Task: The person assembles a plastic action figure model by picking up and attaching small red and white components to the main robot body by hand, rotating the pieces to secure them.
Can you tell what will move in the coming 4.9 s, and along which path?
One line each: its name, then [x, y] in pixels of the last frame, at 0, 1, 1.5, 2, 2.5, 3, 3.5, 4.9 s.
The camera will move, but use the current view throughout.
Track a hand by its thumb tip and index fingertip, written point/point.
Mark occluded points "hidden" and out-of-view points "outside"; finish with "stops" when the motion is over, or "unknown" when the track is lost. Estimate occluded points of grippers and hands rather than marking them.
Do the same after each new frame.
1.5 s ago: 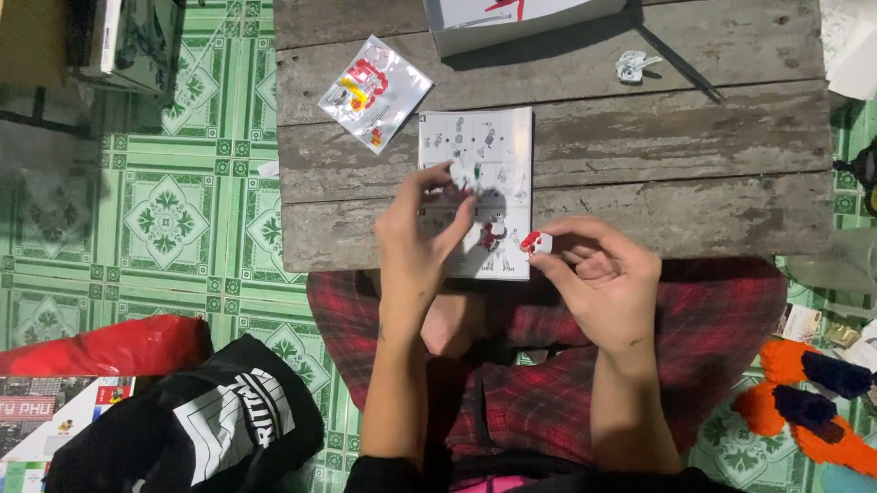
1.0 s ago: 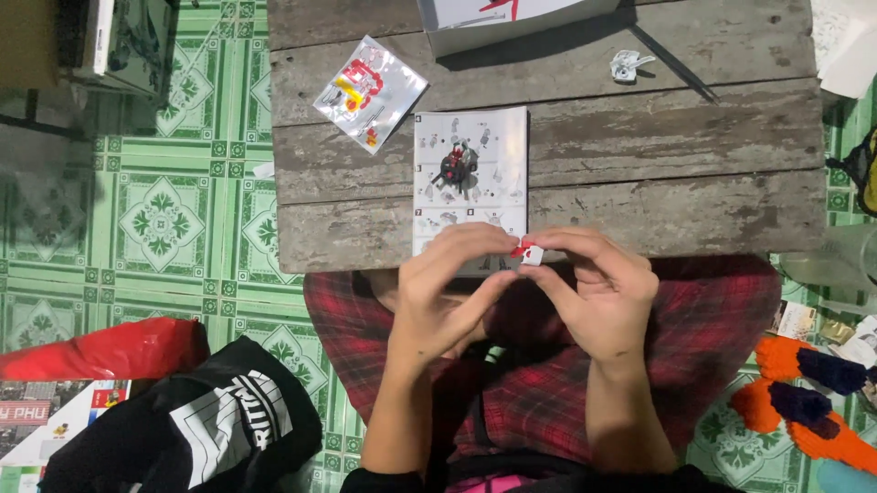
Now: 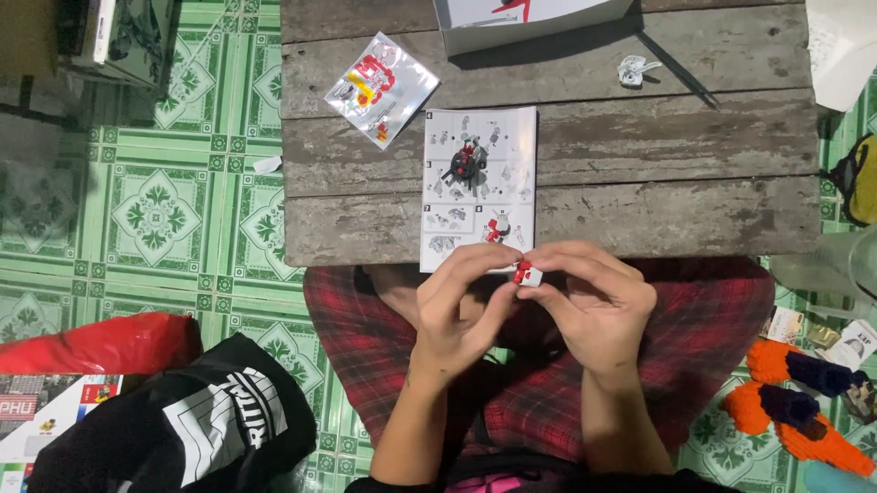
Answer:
white and black robot body with green-marked head: [466, 163] [466, 163] [466, 163] [466, 163] [466, 163] [466, 163] [466, 163] [520, 279]
red and white robot arm piece: [526, 274] [527, 293] [528, 298] [528, 291] [551, 276] [553, 270] [565, 257] [555, 307]
left hand: [519, 279]/[517, 260] [516, 299]/[518, 276] [521, 313]/[522, 274] [527, 313]/[532, 272] [542, 296]/[549, 261] [544, 288]/[551, 263] [490, 207]/[485, 187] [521, 322]/[492, 286]
right hand: [519, 282]/[534, 266] [526, 307]/[531, 279] [528, 310]/[541, 280] [541, 302]/[549, 280] [553, 283]/[561, 269] [580, 288]/[599, 249] [560, 259]/[574, 238] [541, 331]/[574, 316]

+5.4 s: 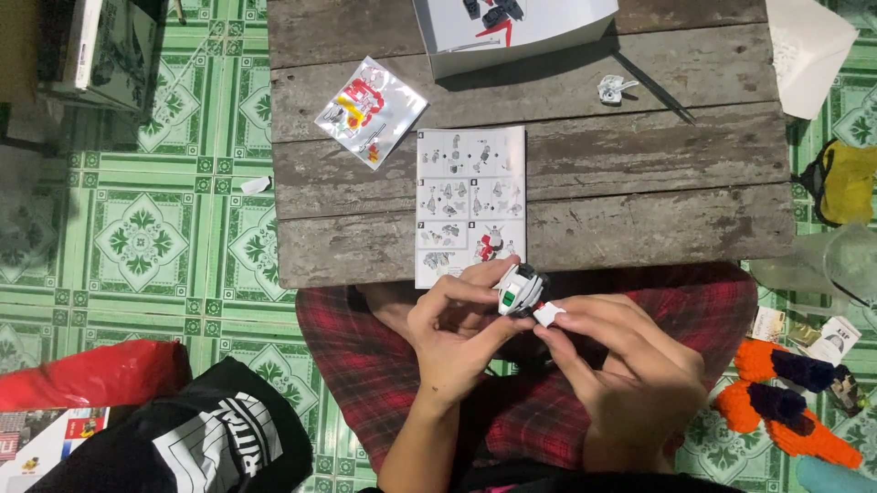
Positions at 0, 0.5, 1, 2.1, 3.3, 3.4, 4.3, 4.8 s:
white and black robot body with green-marked head: [519, 290] [520, 300] [525, 307] [511, 283] [490, 289] [471, 282] [422, 230] [450, 242]
red and white robot arm piece: [547, 314] [546, 321] [549, 327] [539, 305] [509, 301] [493, 293] [447, 222] [479, 228]
red and white robot arm piece: [489, 246] [489, 246] [489, 246] [489, 246] [489, 246] [489, 246] [508, 236] [537, 261]
left hand: [523, 327]/[494, 302] [521, 329]/[497, 315] [524, 331]/[500, 323] [530, 322]/[500, 265] [503, 315]/[478, 274] [492, 309]/[461, 266] [465, 245]/[427, 212] [481, 252]/[466, 216]
right hand: [534, 334]/[561, 318] [532, 346]/[561, 330] [538, 348]/[565, 328] [558, 311]/[548, 288] [510, 313]/[509, 299] [511, 302]/[507, 287] [507, 251]/[512, 225] [536, 267]/[544, 242]

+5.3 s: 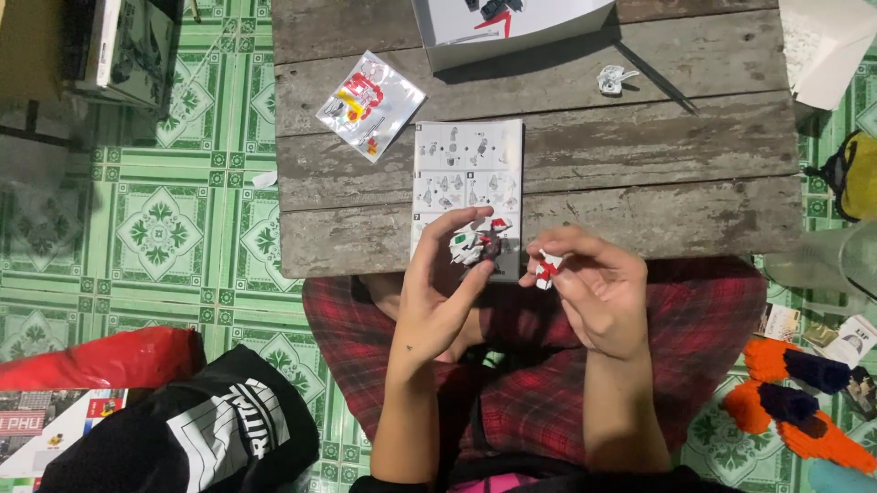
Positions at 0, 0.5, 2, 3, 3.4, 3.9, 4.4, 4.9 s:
white and black robot body with green-marked head: [471, 245] [480, 252] [508, 267] [516, 278] [517, 278] [520, 280] [518, 280] [507, 289]
red and white robot arm piece: [496, 225] [502, 225] [477, 274] [488, 279] [490, 280] [495, 282] [493, 279] [509, 280]
red and white robot arm piece: [547, 270] [566, 268] [546, 275] [548, 275] [549, 274] [553, 281] [547, 285] [539, 304]
left hand: [490, 264]/[476, 211] [501, 272]/[486, 227] [532, 310]/[509, 250] [540, 314]/[503, 253] [542, 313]/[504, 264] [544, 313]/[511, 266] [539, 317]/[509, 261] [525, 331]/[515, 262]
right hand: [550, 275]/[547, 251] [582, 276]/[585, 241] [546, 274]/[552, 270] [536, 273]/[551, 265] [535, 275]/[553, 267] [540, 279]/[558, 282] [541, 279]/[553, 284] [527, 298]/[544, 300]

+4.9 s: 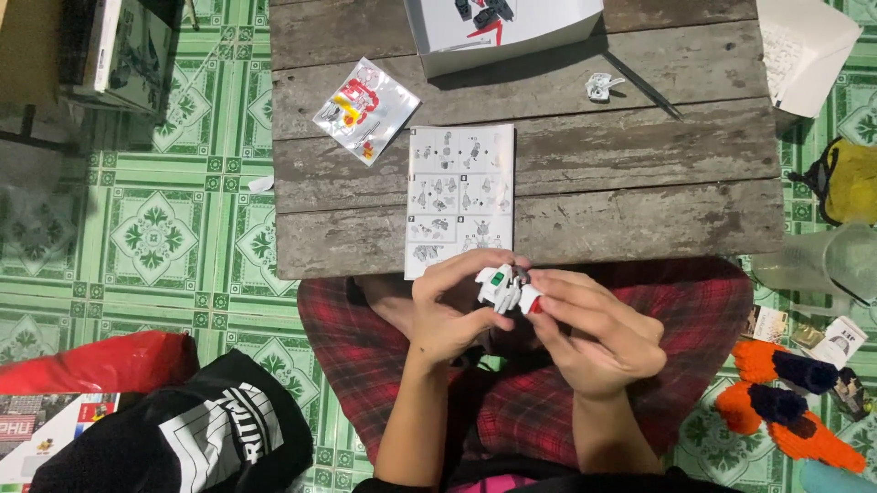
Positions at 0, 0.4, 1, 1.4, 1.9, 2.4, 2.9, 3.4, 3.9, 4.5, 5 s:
white and black robot body with green-marked head: [502, 288] [490, 269] [506, 272] [533, 266] [526, 262] [532, 260] [508, 252] [487, 247] [453, 288] stops
red and white robot arm piece: [504, 280] [516, 282] [533, 284] [554, 283] [548, 286] [555, 274] [535, 273] [519, 261] [490, 285] stops
red and white robot arm piece: [532, 300] [477, 306] [480, 295] [499, 278] [493, 272] [500, 272] [483, 266] [468, 271] hidden hidden hidden
left hand: [520, 329]/[510, 262] [457, 273]/[506, 231] [475, 263]/[504, 243] [493, 293]/[487, 273] [498, 283]/[484, 272] [506, 285]/[494, 274] [491, 274]/[478, 268] [482, 281]/[456, 276] [488, 292]/[474, 275] [489, 306]/[478, 285] [494, 299]/[482, 280]
right hand: [521, 296]/[538, 298] [552, 309]/[558, 284] [506, 304]/[525, 263] [521, 289]/[545, 243] [575, 296]/[540, 232] [538, 288]/[544, 234] [538, 288]/[532, 241] [524, 281]/[531, 262] [498, 291]/[507, 274] [504, 295]/[503, 292] [502, 291]/[502, 283]

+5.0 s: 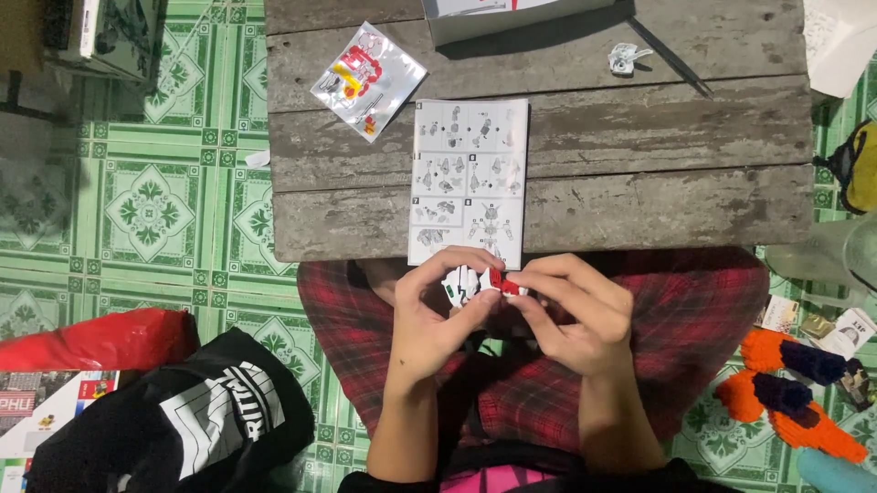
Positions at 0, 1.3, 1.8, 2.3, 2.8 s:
white and black robot body with green-marked head: [463, 285] [459, 303] [461, 302] [460, 305] [454, 302]
red and white robot arm piece: [503, 283] [494, 303] stops
left hand: [501, 293]/[489, 273] [497, 319]/[490, 296] stops
right hand: [511, 286]/[510, 278] [512, 307]/[507, 299] [511, 305]/[506, 295] [511, 314]/[510, 294] [505, 307]/[508, 293]

